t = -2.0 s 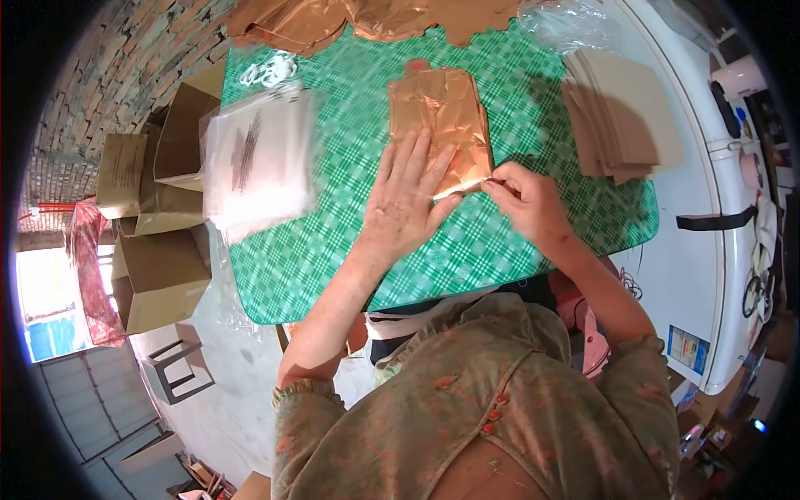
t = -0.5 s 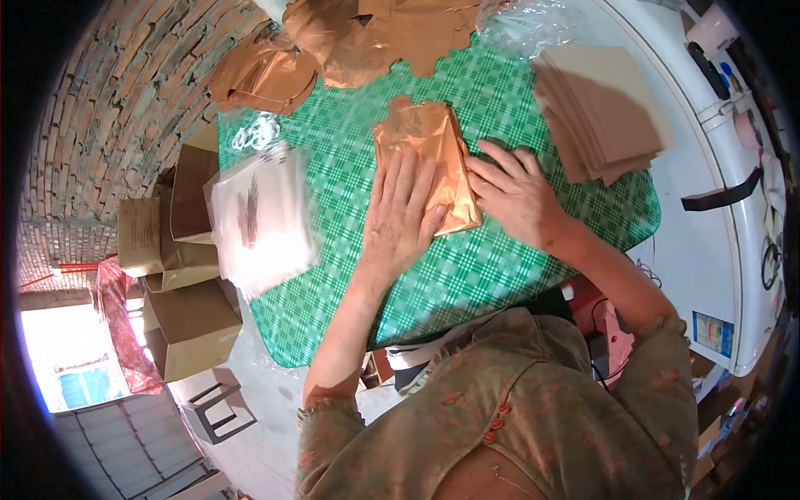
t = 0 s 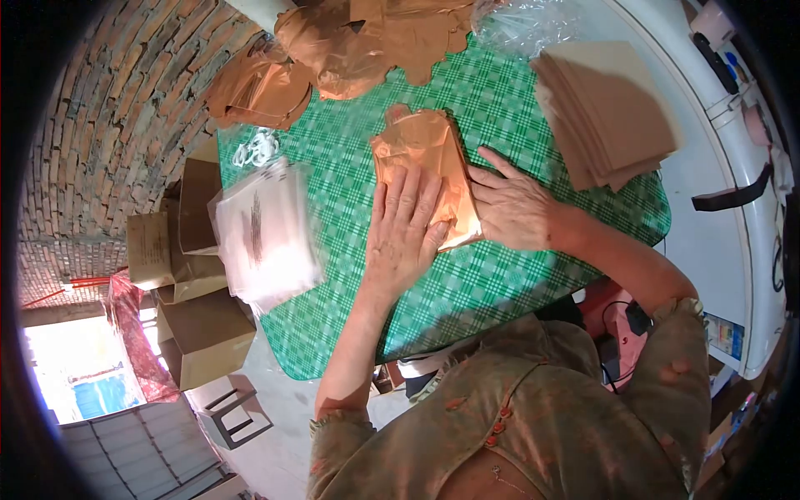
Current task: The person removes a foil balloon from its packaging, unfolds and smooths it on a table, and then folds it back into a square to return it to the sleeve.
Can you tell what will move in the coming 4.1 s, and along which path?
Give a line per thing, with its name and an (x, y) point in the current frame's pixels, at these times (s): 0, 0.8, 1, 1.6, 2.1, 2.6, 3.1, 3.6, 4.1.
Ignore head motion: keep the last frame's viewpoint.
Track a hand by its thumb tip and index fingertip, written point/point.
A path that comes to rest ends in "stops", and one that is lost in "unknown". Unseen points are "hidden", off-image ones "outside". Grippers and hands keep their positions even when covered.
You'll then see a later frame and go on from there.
left hand: (445, 222)/(434, 175) (444, 191)/(447, 152) (444, 189)/(447, 151) (444, 188)/(450, 153) (451, 192)/(455, 159) (453, 196)/(455, 159) unknown
right hand: (470, 222)/(451, 192) (472, 226)/(452, 198) (476, 227)/(454, 202) (495, 256)/(475, 200) (490, 258)/(468, 223) (489, 248)/(472, 226) (486, 260)/(478, 244) (486, 256)/(474, 243) (478, 203)/(467, 190)

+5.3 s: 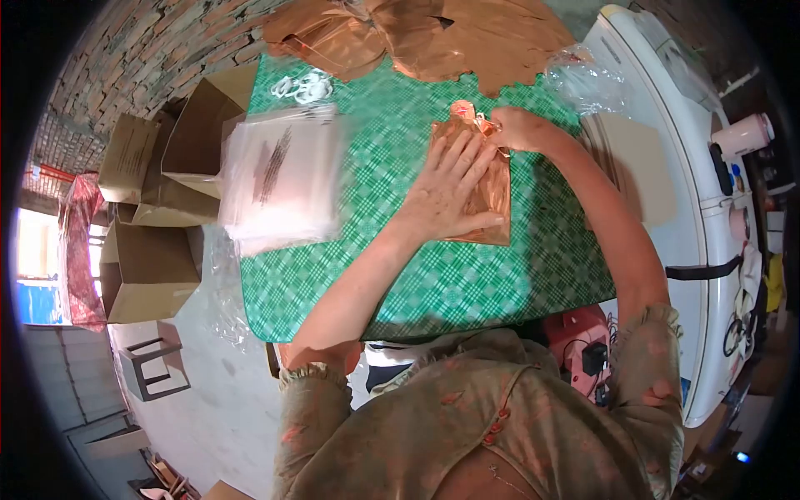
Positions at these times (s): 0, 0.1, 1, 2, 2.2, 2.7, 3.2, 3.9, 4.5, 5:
copper foil balloon: (474, 179) (472, 179) (494, 204) (471, 315) (476, 309) (467, 290) (466, 287) (467, 285) (472, 284) (473, 287)
left hand: (498, 223)/(489, 145) (499, 214)/(485, 138) (446, 216)/(441, 206) (441, 334)/(453, 316) (447, 334)/(458, 313) (450, 331)/(464, 298) (422, 255)/(418, 212) (427, 256)/(421, 215) (452, 262)/(450, 217) (461, 270)/(459, 223)
right hand: (493, 141)/(498, 132) (492, 144)/(496, 139) (547, 188)/(550, 176) (503, 324)/(497, 313) (511, 316)/(504, 305) (504, 301)/(494, 283) (501, 298)/(494, 282) (500, 293)/(488, 273) (502, 295)/(490, 271) (478, 273)/(466, 228)

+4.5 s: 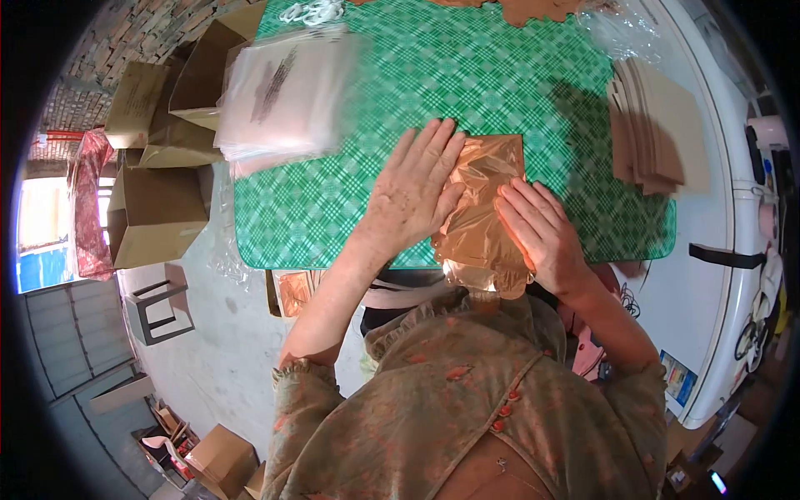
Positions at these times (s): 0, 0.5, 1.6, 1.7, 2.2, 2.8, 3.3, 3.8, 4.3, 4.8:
copper foil balloon: (482, 212) (484, 215) (486, 218) (485, 219) (473, 222) (480, 201) (475, 190) (473, 199) stops
left hand: (461, 186)/(462, 135) (471, 196)/(472, 142) (467, 194)/(468, 140) (468, 198)/(469, 141) (426, 289)/(438, 252) (431, 259)/(444, 231) (434, 243)/(440, 222) (423, 244)/(443, 224) (424, 241)/(438, 216) (428, 239)/(439, 219)
right hand: (516, 231)/(505, 201) (489, 198)/(479, 143) (530, 263)/(520, 234) (529, 263)/(518, 237) (519, 270)/(509, 254) (526, 248)/(525, 237) (518, 237)/(523, 230) (526, 247)/(513, 231) (527, 235)/(520, 222) (524, 235)/(517, 220)

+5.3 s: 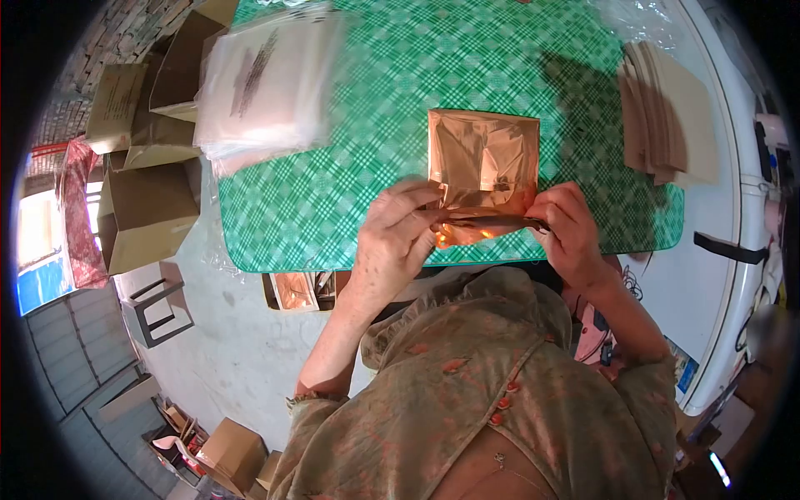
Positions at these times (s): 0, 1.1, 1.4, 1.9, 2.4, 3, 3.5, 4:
copper foil balloon: (484, 175) (469, 158) (466, 155) stops
left hand: (427, 229)/(443, 211) (437, 192)/(429, 199) (437, 192)/(430, 198) (433, 195)/(428, 201) (432, 193)/(420, 188) (496, 230)/(487, 155) (489, 223)/(487, 154) (492, 228)/(497, 165)
right hand: (537, 227)/(534, 214) (523, 193)/(537, 197) (516, 189)/(528, 183) (515, 179)/(521, 159) (517, 175)/(514, 153) (516, 175)/(518, 161) (521, 225)/(528, 172) (499, 235)/(515, 165)

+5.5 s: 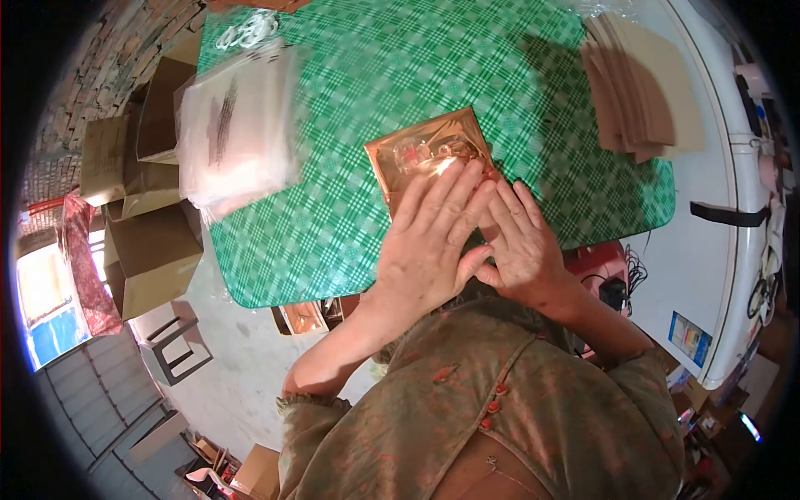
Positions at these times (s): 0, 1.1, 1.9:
copper foil balloon: (432, 169) (431, 173) (453, 201)
left hand: (491, 251)/(488, 182) (477, 231)/(470, 171) (475, 286)/(489, 216)
right hand: (470, 266)/(480, 194) (479, 155)/(465, 104) (475, 175)/(472, 159)

